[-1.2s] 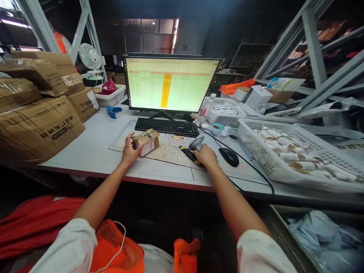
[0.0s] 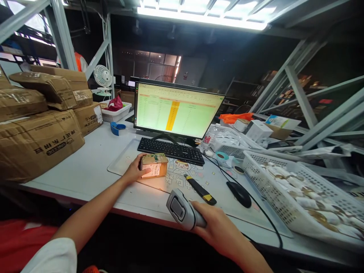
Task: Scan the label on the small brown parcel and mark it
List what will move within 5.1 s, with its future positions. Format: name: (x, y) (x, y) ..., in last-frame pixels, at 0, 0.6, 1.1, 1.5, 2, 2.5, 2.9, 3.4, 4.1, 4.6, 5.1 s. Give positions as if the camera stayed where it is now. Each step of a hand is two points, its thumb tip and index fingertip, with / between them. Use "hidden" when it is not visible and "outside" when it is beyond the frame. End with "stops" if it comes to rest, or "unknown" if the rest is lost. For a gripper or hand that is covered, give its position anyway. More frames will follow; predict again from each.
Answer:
small brown parcel: (154, 165) (153, 169) (153, 171) (155, 176) (163, 177) (163, 177) (163, 176) (164, 181) (161, 174) (152, 162) (163, 190)
gray barcode scanner: (185, 212) (185, 207) (181, 202) (180, 206) (183, 217) (183, 216) (185, 214) (184, 215) (185, 212) (183, 193) (208, 226)
left hand: (150, 170)/(147, 155) (150, 171)/(147, 156) (149, 171)/(146, 158) (150, 179)/(152, 163) (163, 180)/(165, 169) (163, 175)/(163, 168) (163, 175)/(162, 168) (158, 172)/(161, 173) (160, 166)/(159, 163) (143, 155)/(143, 155) (156, 186)/(148, 165)
right hand: (195, 225)/(188, 214) (195, 219)/(194, 217) (190, 215)/(186, 207) (190, 220)/(187, 213) (194, 232)/(189, 222) (194, 231)/(189, 220) (194, 228)/(189, 214) (195, 232)/(190, 218) (195, 227)/(189, 211) (183, 200)/(188, 188) unknown

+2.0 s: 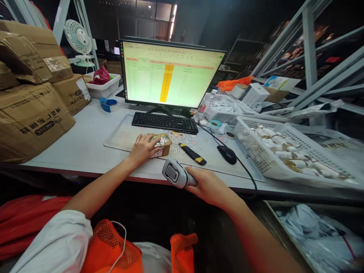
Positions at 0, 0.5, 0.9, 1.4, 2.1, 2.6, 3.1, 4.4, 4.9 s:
small brown parcel: (159, 146) (159, 146) (159, 145) (160, 149) (157, 144) (147, 132) (158, 154) (164, 148) (146, 143)
gray barcode scanner: (178, 175) (178, 174) (180, 172) (179, 174) (179, 171) (178, 157) (197, 175) (197, 175) (177, 160)
left hand: (159, 149)/(160, 139) (159, 144)/(159, 138) (159, 144)/(158, 139) (154, 141)/(157, 143) (156, 136)/(154, 134) (136, 126)/(137, 127) (150, 150)/(141, 133) unknown
right hand: (187, 185)/(183, 178) (187, 184)/(183, 177) (187, 182)/(183, 173) (188, 184)/(184, 175) (188, 181)/(183, 170) (178, 163)/(183, 154) unknown

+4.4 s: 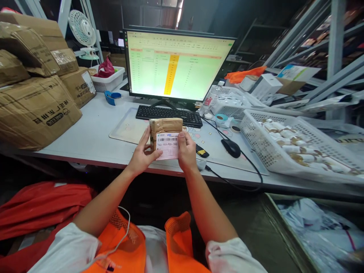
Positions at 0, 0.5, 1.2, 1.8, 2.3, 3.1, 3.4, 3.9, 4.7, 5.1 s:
small brown parcel: (167, 138) (149, 133) (143, 136) (135, 134) (137, 135) (140, 133) (140, 133) (140, 133) (140, 123) (140, 124)
gray barcode scanner: (201, 163) (180, 150) (188, 153) (183, 148) (193, 133) hidden hidden (214, 142) stops
right hand: (178, 132)/(172, 131) (183, 159)/(188, 147) (186, 164)/(190, 169) (180, 158)/(181, 162) (192, 141)/(192, 141) (199, 116)/(200, 113) (192, 117)/(192, 114) (191, 112)/(192, 110) (184, 121)/(186, 115) (183, 125)/(189, 114)

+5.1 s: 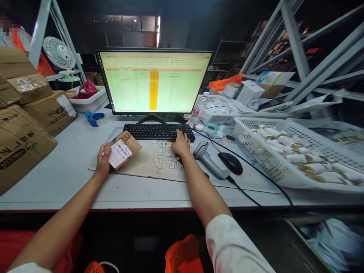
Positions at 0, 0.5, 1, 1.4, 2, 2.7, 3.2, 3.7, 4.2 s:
small brown parcel: (122, 150) (124, 151) (130, 159) (136, 158) (134, 159) (134, 160) (134, 161) (129, 151) (141, 159)
black and yellow utility knife: (180, 160) (180, 160) (180, 160) (186, 162) (162, 162) (162, 164) (162, 172) (174, 166) (160, 168)
left hand: (110, 147)/(112, 145) (111, 147)/(112, 145) (125, 159)/(117, 143) (133, 167)/(126, 145) (131, 171)/(126, 144) (131, 171)/(126, 145) (131, 171)/(126, 145) (123, 162)/(118, 137) (136, 168)/(136, 149)
right hand: (173, 142)/(178, 130) (172, 140)/(178, 127) (175, 142)/(178, 141) (193, 165)/(188, 156) (162, 156)/(159, 151) (163, 160)/(159, 155) (164, 168)/(159, 164) (175, 170)/(171, 154) (163, 169)/(155, 150)

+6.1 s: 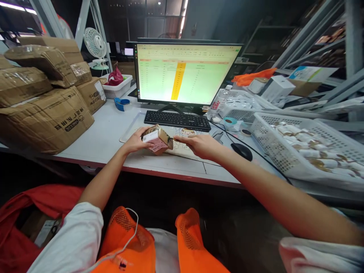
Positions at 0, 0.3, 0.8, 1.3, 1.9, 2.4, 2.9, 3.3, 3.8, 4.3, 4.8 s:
small brown parcel: (156, 140) (149, 141) (151, 145) (150, 143) (147, 142) (148, 144) (153, 146) (151, 148) (154, 150) stops
black and yellow utility knife: (173, 139) (200, 137) (180, 144) (188, 146) (179, 141) (155, 140) (162, 142) (156, 142) (193, 147) (208, 154) (208, 154)
left hand: (153, 146)/(151, 128) (142, 150)/(140, 132) (150, 149)/(150, 142) (151, 147)/(149, 142) (145, 150)/(137, 126) (149, 152)/(141, 138) (152, 154)/(143, 143) (153, 153)/(147, 142) (151, 159)/(145, 143) (153, 157)/(153, 148) (156, 155)/(154, 151)
right hand: (192, 144)/(178, 138) (206, 147)/(198, 137) (184, 149)/(182, 142) (151, 137)/(147, 132) (185, 145)/(182, 140) (159, 144)/(164, 143) (167, 145)/(170, 144) (159, 145)/(163, 145) (193, 150)/(195, 149) (167, 145)/(163, 140) (154, 147)/(153, 141)

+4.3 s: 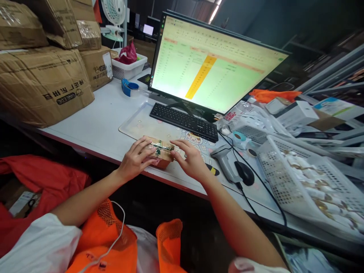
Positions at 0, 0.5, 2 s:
right hand: (173, 150)/(169, 142) (157, 148)/(157, 141) (158, 146)/(156, 146)

